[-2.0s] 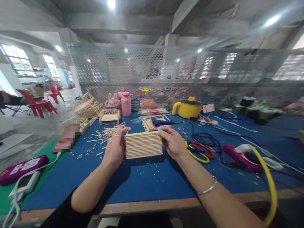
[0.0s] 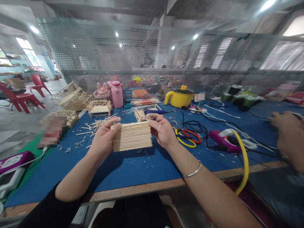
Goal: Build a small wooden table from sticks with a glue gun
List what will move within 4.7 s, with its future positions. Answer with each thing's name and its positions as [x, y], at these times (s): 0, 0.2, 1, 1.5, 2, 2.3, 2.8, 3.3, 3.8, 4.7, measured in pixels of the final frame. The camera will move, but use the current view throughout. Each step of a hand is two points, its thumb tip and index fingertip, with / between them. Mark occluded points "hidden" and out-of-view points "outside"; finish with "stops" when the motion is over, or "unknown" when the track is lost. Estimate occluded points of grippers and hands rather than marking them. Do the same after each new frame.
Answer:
small wooden stick table: [133, 136] [132, 137] [126, 155] [122, 146] [123, 140] [125, 140] [125, 140] [127, 138] [126, 141] [126, 141]
blue glue gun: [154, 111] [154, 111] [154, 111] [154, 111] [154, 111] [154, 111] [154, 111] [154, 111] [154, 111] [161, 107]
thin wooden stick: hidden hidden hidden hidden hidden hidden hidden hidden [105, 146] [91, 143]
left hand: [123, 123]/[121, 119] [122, 124]/[121, 120] [133, 130]/[135, 127] [138, 141]/[142, 140] [139, 138]/[145, 133] [138, 116]/[137, 114] [127, 159]/[113, 138] [121, 154]/[121, 147] [104, 150]/[102, 147] [96, 150]/[98, 163]
right hand: [148, 120]/[149, 116] [151, 115]/[148, 116] [139, 121]/[138, 136] [132, 151]/[134, 151] [135, 145]/[136, 146] [149, 140]/[150, 139] [145, 135]/[140, 132] [143, 143]/[146, 145] [145, 141]/[147, 142] [159, 113]/[159, 112]

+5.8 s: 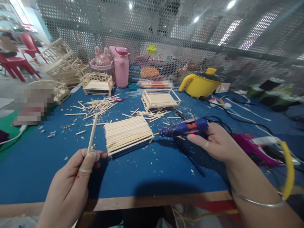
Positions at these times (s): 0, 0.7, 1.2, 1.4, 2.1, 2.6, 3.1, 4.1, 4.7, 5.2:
blue glue gun: [186, 129] [190, 131] [147, 149] [145, 149] [145, 150] [195, 113] [171, 95] [173, 97] stops
thin wooden stick: [92, 136] [77, 130] [92, 130] [93, 130] [94, 130] [101, 136] [113, 141] [132, 144] [129, 144] [135, 140]
left hand: [95, 154]/[100, 155] [79, 150]/[88, 153] [80, 151]/[88, 158] [82, 151]/[89, 158] [82, 151]/[90, 156] [85, 153]/[92, 150] [95, 156]/[101, 146] [106, 159]/[102, 143] [98, 153]/[91, 136] [118, 152]/[121, 146]
right hand: [185, 135]/[178, 131] [184, 139]/[178, 132] [146, 160]/[139, 145] [144, 160]/[136, 146] [144, 158]/[137, 145] [187, 121]/[184, 116] [173, 98]/[170, 93] [161, 141]/[156, 141] [152, 139]/[149, 139] [150, 138]/[151, 137]

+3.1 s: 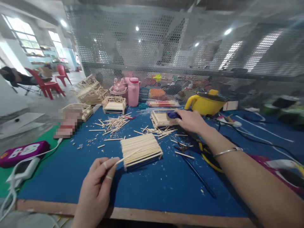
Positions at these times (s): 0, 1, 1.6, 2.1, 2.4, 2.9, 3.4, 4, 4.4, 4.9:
thin wooden stick: [127, 156] [143, 159] [140, 159] [145, 156] [143, 156] [143, 156] [143, 156] [143, 156] [143, 156] hidden
left hand: [114, 168]/[119, 160] [124, 170]/[122, 156] [116, 165]/[110, 151] [132, 165]/[135, 160] [132, 168]/[133, 162] [136, 171]/[141, 161] [122, 171]/[122, 152] [129, 176]/[127, 158] [132, 176]/[130, 157] [134, 136]/[135, 137]
right hand: [177, 118]/[174, 114] [167, 158]/[163, 158] [160, 155]/[157, 156] [158, 155]/[159, 154] [174, 142]/[168, 141] [165, 153]/[160, 154] [172, 150]/[166, 146] [161, 160]/[151, 154] [165, 159]/[152, 148] [153, 171]/[150, 174]

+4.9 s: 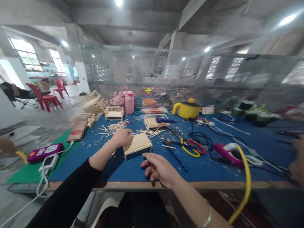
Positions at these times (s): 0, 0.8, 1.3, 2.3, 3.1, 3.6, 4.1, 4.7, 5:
small wooden stick table: [138, 144] [148, 154] [147, 154] [146, 136] [145, 138] [147, 147] [148, 149] [146, 149] [138, 157]
left hand: [131, 134]/[133, 135] [129, 130]/[131, 129] [139, 139]/[138, 138] [135, 134]/[134, 128] [137, 131]/[132, 125] [138, 133]/[138, 135] [133, 133]/[131, 136] [138, 141]/[135, 141] [127, 151]/[124, 150]
right hand: [144, 154]/[143, 158] [146, 143]/[143, 142] [176, 156]/[179, 156] [159, 135]/[158, 131] [159, 134]/[158, 135] [156, 134]/[157, 137] [157, 133]/[158, 138] [157, 134]/[156, 143] [160, 133]/[159, 132]

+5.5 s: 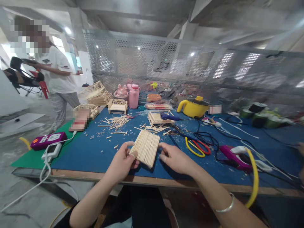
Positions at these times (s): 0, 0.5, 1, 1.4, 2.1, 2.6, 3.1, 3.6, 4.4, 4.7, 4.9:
thin wooden stick: hidden hidden hidden hidden hidden hidden hidden [170, 118] [157, 124] [153, 127] [152, 143]
left hand: [140, 150]/[135, 145] [120, 133]/[118, 132] [145, 126]/[145, 122] [159, 124]/[155, 106] [160, 129]/[162, 128] [139, 119]/[145, 121] [136, 115]/[139, 115] [137, 129]/[135, 122] [150, 120]/[151, 117] [140, 127]/[142, 123] [139, 140]/[141, 133]
right hand: [161, 156]/[156, 152] [172, 137]/[171, 138] [169, 136]/[171, 139] [175, 133]/[178, 137] [178, 135]/[181, 141] [167, 127]/[166, 129] [163, 128]/[162, 130] [175, 123]/[173, 117] [165, 147]/[162, 145] [173, 131]/[168, 125] [166, 149]/[162, 141]

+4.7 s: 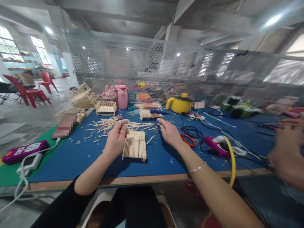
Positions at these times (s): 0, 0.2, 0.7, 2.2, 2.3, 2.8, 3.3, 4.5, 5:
thin wooden stick: [140, 124] [140, 141] [130, 138] [140, 158] [138, 155] hidden hidden hidden hidden
thin wooden stick: [150, 140] [150, 140] [150, 140] [152, 138] [149, 135] [143, 132] [130, 148] [131, 150] hidden
left hand: [126, 126]/[129, 121] [126, 139]/[128, 132] [117, 141]/[119, 137] [130, 159]/[132, 154] [130, 158]/[131, 154] [120, 151]/[121, 143] [120, 142]/[122, 137] [118, 145]/[121, 134] [133, 166]/[129, 151]
right hand: [161, 127]/[156, 122] [153, 145]/[150, 137] [169, 140]/[163, 128] [151, 144]/[154, 140] [149, 142]/[151, 138] [147, 142]/[146, 138] [138, 152]/[134, 153] [143, 157]/[142, 161] [156, 151]/[152, 145]

